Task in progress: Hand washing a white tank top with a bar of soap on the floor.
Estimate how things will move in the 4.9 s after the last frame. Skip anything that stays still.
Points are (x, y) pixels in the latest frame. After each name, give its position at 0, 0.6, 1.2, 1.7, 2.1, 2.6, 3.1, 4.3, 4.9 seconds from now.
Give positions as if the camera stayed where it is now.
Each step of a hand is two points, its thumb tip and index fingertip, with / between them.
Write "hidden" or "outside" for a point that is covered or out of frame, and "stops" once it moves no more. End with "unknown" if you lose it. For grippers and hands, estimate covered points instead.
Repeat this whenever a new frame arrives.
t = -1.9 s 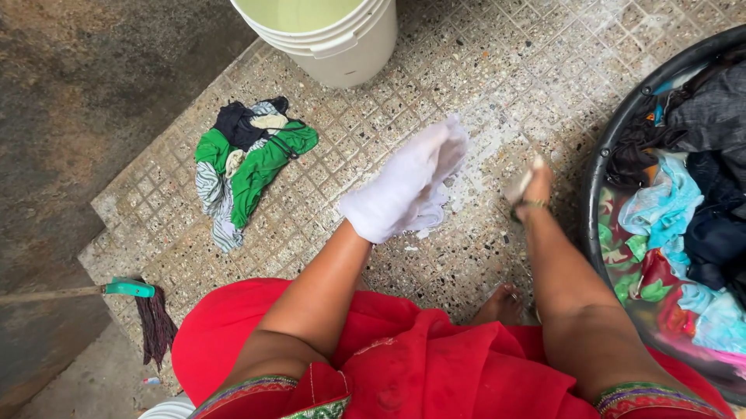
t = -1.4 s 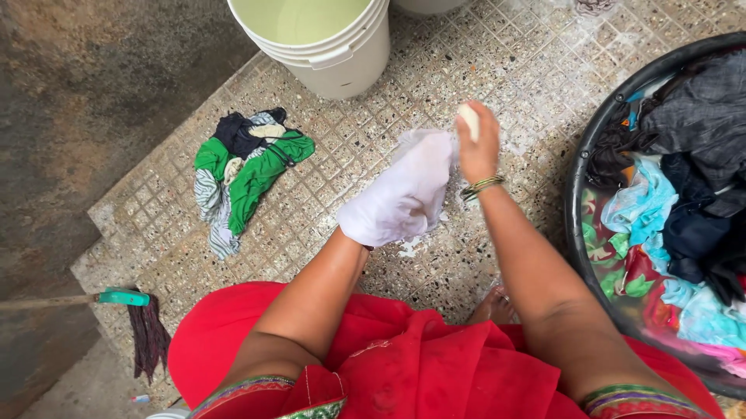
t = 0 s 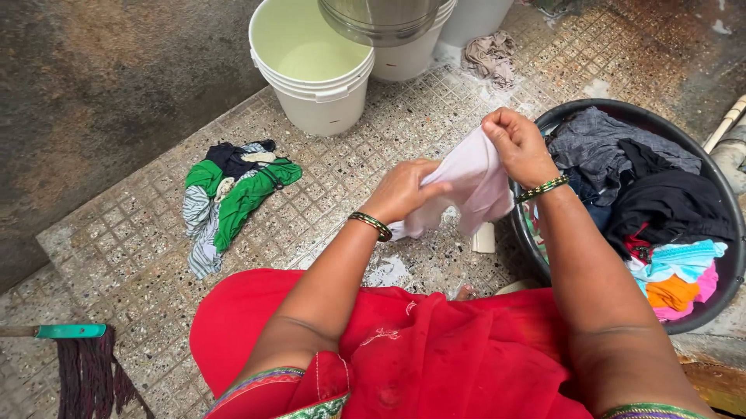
white tank top: (469, 180) (413, 198) (429, 209) (473, 211) (413, 184) (455, 224) (480, 229) (421, 204) (435, 194)
left hand: (450, 183)/(446, 159) (410, 159)/(425, 177) (414, 171)/(436, 187) (411, 171)/(434, 190) (412, 173)/(431, 188) (414, 177)/(438, 190) (408, 177)/(432, 192) (409, 155)/(442, 172) (406, 188)/(402, 190)
right hand: (488, 123)/(484, 127) (419, 180)/(425, 190) (434, 172)/(441, 192) (421, 189)/(423, 199) (425, 184)/(426, 197) (430, 178)/(434, 193) (429, 174)/(433, 192) (446, 153)/(452, 180) (482, 138)/(477, 154)

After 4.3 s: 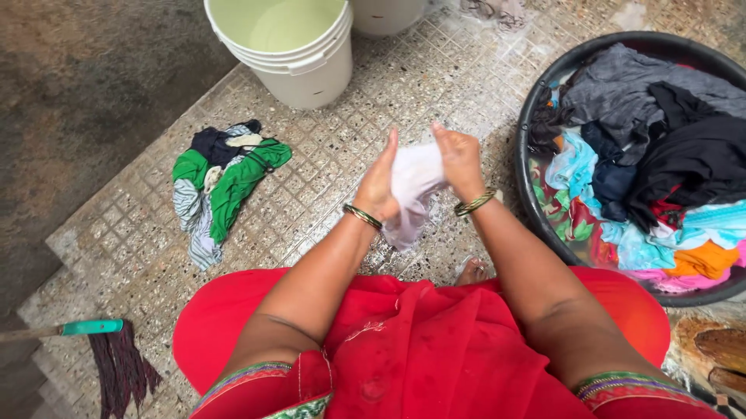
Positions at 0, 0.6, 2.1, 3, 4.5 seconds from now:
white tank top: (413, 186) (426, 174) (414, 170) (431, 169) (398, 178)
left hand: (394, 135)/(432, 149) (396, 169)/(394, 171) (389, 141)/(395, 128) (411, 139)/(416, 150) (389, 151)/(409, 171)
right hand: (436, 127)/(446, 156) (471, 109)/(467, 127) (448, 142)/(442, 137) (449, 121)/(446, 136) (398, 171)/(406, 182)

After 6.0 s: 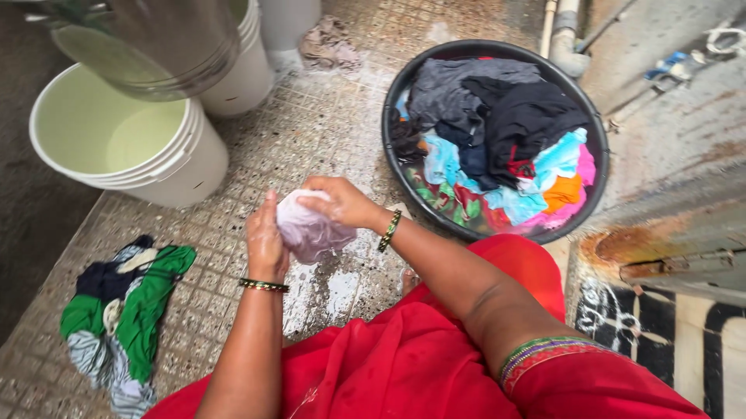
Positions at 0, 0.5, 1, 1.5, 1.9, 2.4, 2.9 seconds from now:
white tank top: (311, 226) (305, 240) (312, 239) (319, 234) (316, 237) stops
left hand: (269, 193)/(285, 208) (264, 195)/(271, 221) (284, 209)/(281, 228) (310, 234)/(301, 226) (296, 230)/(297, 230) (293, 226)/(295, 215) (298, 223)/(300, 214)
right hand: (302, 199)/(303, 196) (306, 215)/(310, 207) (313, 214)/(300, 203) (311, 204)/(300, 196) (312, 205)/(303, 198) stops

